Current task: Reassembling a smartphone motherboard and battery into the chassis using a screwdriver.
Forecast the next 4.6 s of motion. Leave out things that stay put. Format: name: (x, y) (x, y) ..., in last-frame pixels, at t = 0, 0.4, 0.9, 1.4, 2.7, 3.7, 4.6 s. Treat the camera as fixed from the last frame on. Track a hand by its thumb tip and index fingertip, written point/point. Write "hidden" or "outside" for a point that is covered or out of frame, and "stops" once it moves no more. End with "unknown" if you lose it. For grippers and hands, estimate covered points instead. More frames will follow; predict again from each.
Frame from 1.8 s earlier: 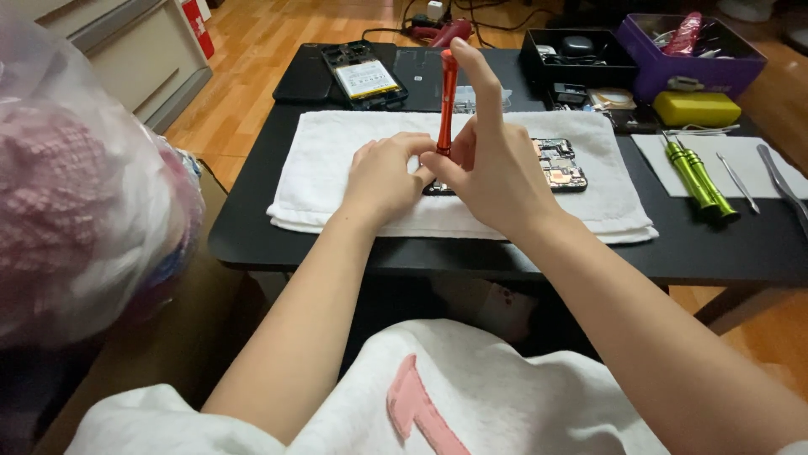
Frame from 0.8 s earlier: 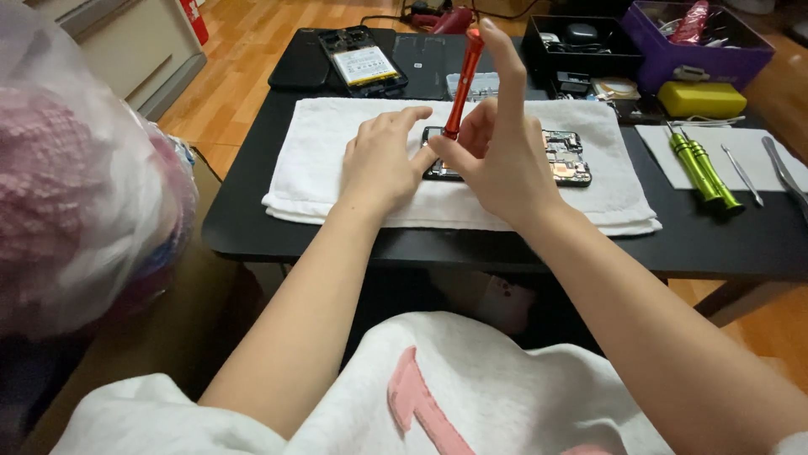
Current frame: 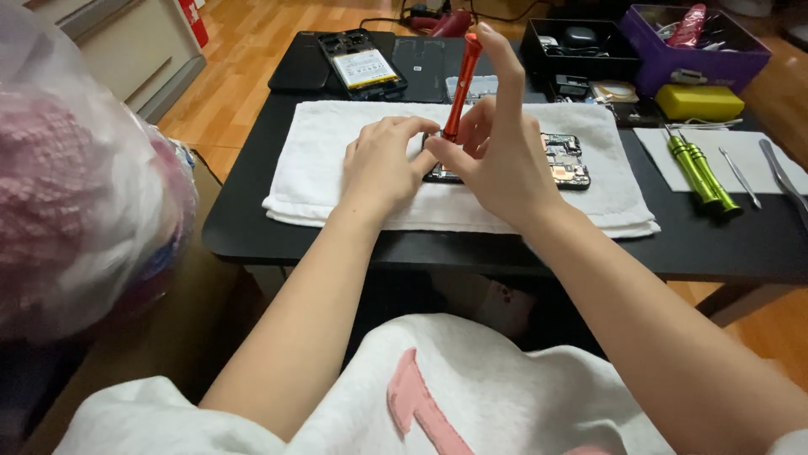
right hand: (431, 145)/(482, 35) (440, 140)/(478, 34) (436, 143)/(474, 32) (442, 141)/(501, 41) (437, 138)/(475, 34) (431, 144)/(470, 32) (457, 138)/(487, 30)

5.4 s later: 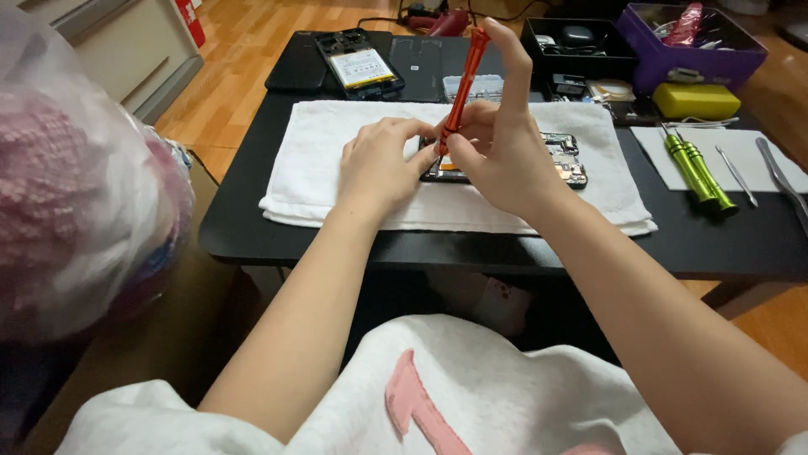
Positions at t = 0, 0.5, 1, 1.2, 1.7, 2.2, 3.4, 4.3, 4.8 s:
red precision screwdriver: (461, 99) (460, 97) (462, 98) (466, 98) (462, 97) (457, 99) (516, 69) (436, 161) (496, 91)
right hand: (452, 137)/(482, 32) (433, 143)/(484, 31) (435, 143)/(483, 34) (434, 141)/(492, 30) (443, 143)/(487, 31) (432, 143)/(479, 33) (514, 120)/(530, 19) (442, 176)/(437, 165) (483, 107)/(486, 118)

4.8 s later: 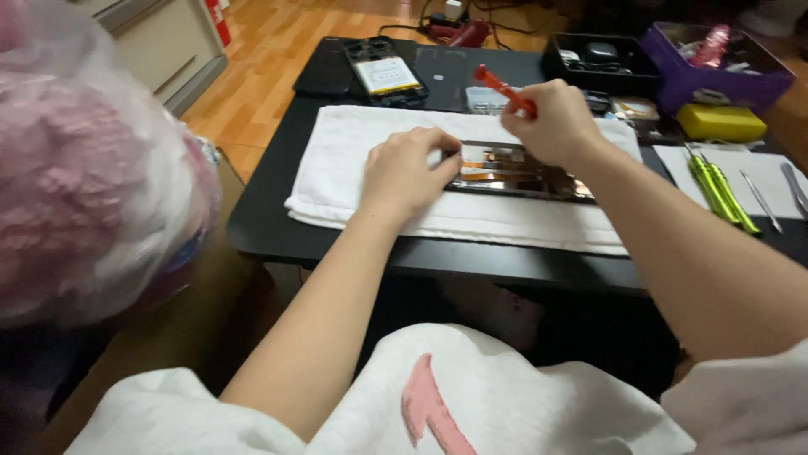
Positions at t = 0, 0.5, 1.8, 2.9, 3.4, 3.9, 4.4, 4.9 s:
red precision screwdriver: (520, 101) (543, 85) (528, 100) (553, 117) (553, 129) stops
clear plastic screw box: (492, 101) (492, 101) (495, 103) (509, 97) stops
left hand: (457, 158)/(459, 150) (458, 159)/(457, 153) (461, 160)/(458, 155) (459, 156)/(460, 154) (451, 157)/(461, 152) (437, 144)/(458, 137) (428, 152)/(450, 128) (445, 150)/(461, 129)
right hand: (507, 116)/(508, 127) (534, 94)/(540, 108) (529, 106)/(525, 100) (558, 122)/(539, 111) (566, 140)/(557, 138) (564, 127)/(548, 115) (462, 184)/(468, 160) (470, 157)/(474, 157)

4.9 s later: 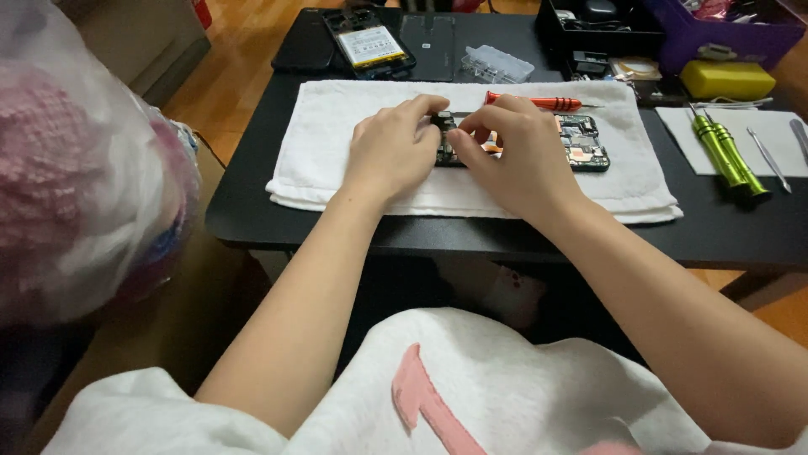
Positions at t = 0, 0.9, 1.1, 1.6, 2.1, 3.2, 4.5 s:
small black speaker module: (443, 131) (390, 112) (383, 117) (350, 108) (353, 113) stops
left hand: (430, 126)/(447, 103) (394, 111)/(380, 131) (389, 121)/(369, 134) (354, 105)/(337, 123) (358, 109)/(344, 116) (434, 140)/(453, 97) (428, 141)/(456, 101)
right hand: (455, 132)/(459, 133) (470, 138)/(463, 146) (469, 140)/(462, 144) (460, 155)/(450, 154) (482, 144)/(472, 148) (473, 151)/(447, 148) (448, 154)/(458, 138)

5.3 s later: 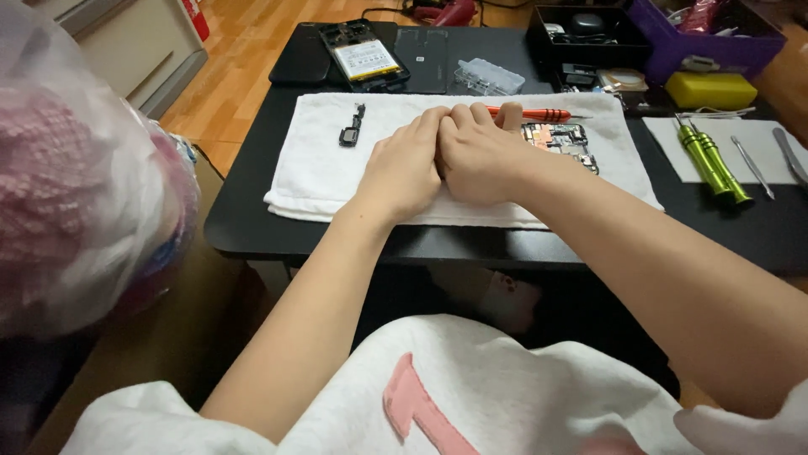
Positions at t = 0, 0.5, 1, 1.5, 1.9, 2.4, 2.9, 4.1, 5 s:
orange flex ribbon cable: hidden hidden hidden hidden hidden (509, 153) (502, 151) (461, 150) (459, 152)
left hand: (424, 155)/(450, 113) (428, 156)/(450, 116) (425, 155)/(451, 116) (420, 159)/(448, 110) (446, 144)/(455, 154) (484, 135)/(484, 153) (478, 146)/(477, 149) (546, 170)/(548, 96) (547, 164)/(540, 116)
right hand: (447, 154)/(456, 150) (449, 156)/(454, 150) (443, 160)/(456, 151) (464, 113)/(470, 130) (506, 108)/(499, 125) (553, 152)/(545, 152) (542, 162)/(533, 154) (553, 160)/(540, 148) (554, 155)/(549, 154)

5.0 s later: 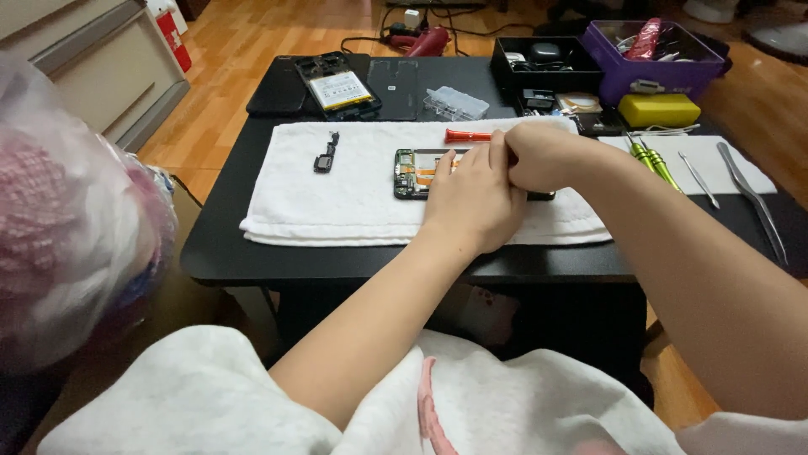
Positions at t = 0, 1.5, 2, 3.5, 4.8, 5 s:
orange flex ribbon cable: (429, 174) hidden hidden (396, 118) (402, 120) (402, 120)
left hand: (511, 183)/(503, 139) (511, 174)/(525, 118) (503, 150)/(506, 102) (363, 119)/(357, 121) (417, 120)/(418, 117) (425, 129)/(429, 125)
right hand: (519, 174)/(515, 173) (520, 164)/(506, 159) (522, 146)/(515, 123) (499, 145)/(497, 139) (496, 154)/(486, 145) (496, 154)/(485, 145)

